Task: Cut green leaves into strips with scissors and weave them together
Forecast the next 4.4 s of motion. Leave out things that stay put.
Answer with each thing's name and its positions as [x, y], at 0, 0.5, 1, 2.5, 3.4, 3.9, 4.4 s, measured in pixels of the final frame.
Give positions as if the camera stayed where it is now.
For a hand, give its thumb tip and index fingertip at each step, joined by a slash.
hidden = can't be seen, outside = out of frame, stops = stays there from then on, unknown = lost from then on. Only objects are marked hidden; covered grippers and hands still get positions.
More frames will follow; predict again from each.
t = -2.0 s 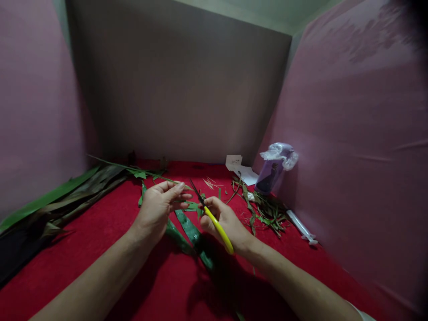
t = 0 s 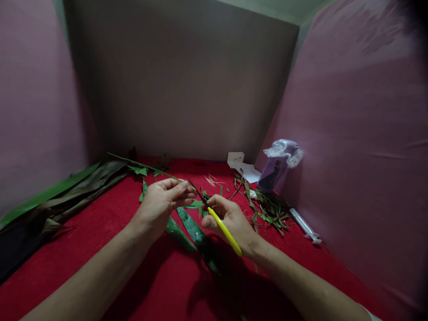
yellow and red handled scissors: [212, 212] [212, 210] [212, 211] [225, 198] [216, 205] [214, 212] [213, 212]
long thin leaf stem: [154, 169] [154, 169] [155, 164] [177, 170] [154, 159] stops
left hand: [191, 182]/[189, 187] [188, 182]/[187, 186] [190, 183]/[187, 189] [201, 192]/[198, 195] [183, 178]/[181, 182] [180, 178]/[177, 181] [185, 180]/[180, 182]
right hand: [199, 219]/[205, 213] [200, 218]/[206, 213] [201, 221]/[208, 212] [212, 206]/[219, 192] [206, 218]/[211, 202] [204, 226]/[213, 210] [201, 229]/[211, 209]

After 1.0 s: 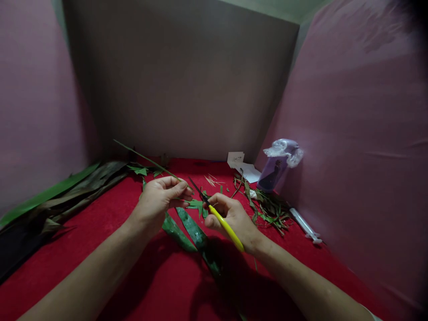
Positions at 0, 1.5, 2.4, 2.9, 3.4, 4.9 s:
yellow and red handled scissors: [213, 210] [225, 197] [216, 205] [215, 211] stops
long thin leaf stem: [155, 164] [177, 170] [154, 159] [153, 157] [157, 158] [153, 157]
left hand: [190, 183]/[187, 189] [201, 191]/[199, 195] [183, 178]/[181, 182] [180, 178]/[177, 181] [185, 180]/[180, 181] [186, 182]/[180, 180]
right hand: [201, 221]/[208, 211] [212, 205]/[219, 192] [206, 218]/[211, 201] [204, 226]/[213, 209] stops

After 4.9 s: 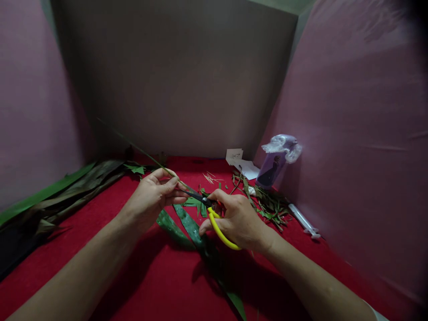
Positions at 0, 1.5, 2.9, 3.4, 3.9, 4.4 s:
yellow and red handled scissors: [211, 210] [211, 207] [219, 196] [217, 198] [216, 198] [212, 205]
long thin leaf stem: [147, 155] hidden [160, 164] [175, 170] [174, 172] [159, 163]
right hand: [198, 225]/[209, 207] [203, 215]/[210, 202] [207, 199]/[212, 193] [205, 209]/[209, 194] [203, 206]/[210, 195] [202, 220]/[210, 204]

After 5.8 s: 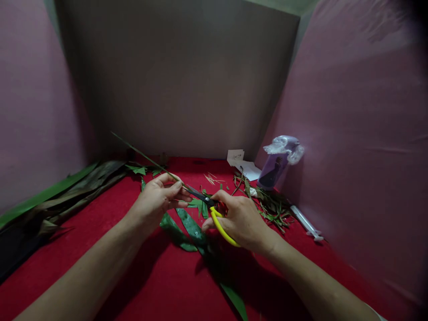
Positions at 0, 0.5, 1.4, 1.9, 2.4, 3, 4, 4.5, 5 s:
yellow and red handled scissors: [213, 209] [212, 208] [213, 208] [214, 207] [213, 208] [212, 207] [213, 209] [214, 208] [220, 201]
long thin leaf stem: [155, 163] [154, 162] [155, 162] [155, 164] [157, 165] [158, 166] [159, 168] [162, 171] [156, 167]
right hand: [202, 223]/[214, 206] [202, 221]/[211, 204] [203, 222]/[212, 206] [204, 221]/[212, 204] [205, 219]/[212, 204] [204, 219]/[211, 205] [205, 217]/[213, 207] [207, 214]/[214, 209] [210, 208]/[220, 202]

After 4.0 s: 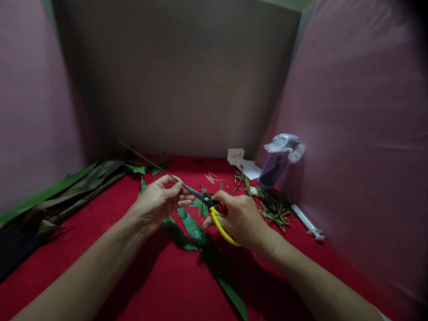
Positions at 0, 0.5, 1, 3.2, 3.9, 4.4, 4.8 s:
yellow and red handled scissors: [213, 208] [213, 208] [220, 200] [169, 165] stops
long thin leaf stem: [158, 167] [162, 170] [155, 166] [152, 178] [102, 176] stops
purple thermos bottle: [274, 169] [274, 169] [274, 169] hidden [210, 153] [207, 221] [202, 247]
purple lid with plastic wrap: [286, 144] [286, 144] [286, 144] hidden [245, 56] hidden hidden
left hand: [182, 185]/[181, 184] [183, 186]/[181, 187] [175, 182]/[174, 184] [148, 175]/[146, 180] [217, 211]/[194, 161] [209, 253]/[200, 191] [206, 280]/[199, 208]
right hand: [205, 216]/[213, 206] [207, 213]/[214, 209] [210, 207]/[220, 202] unknown

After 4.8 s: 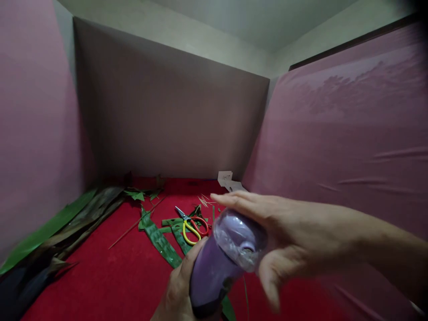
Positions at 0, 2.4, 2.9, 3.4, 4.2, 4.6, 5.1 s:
purple thermos bottle: [214, 275] hidden hidden [216, 260] [203, 252] [207, 274] [211, 261]
purple lid with plastic wrap: [239, 236] hidden [278, 237] [268, 232] [234, 232] [241, 246] [244, 236]

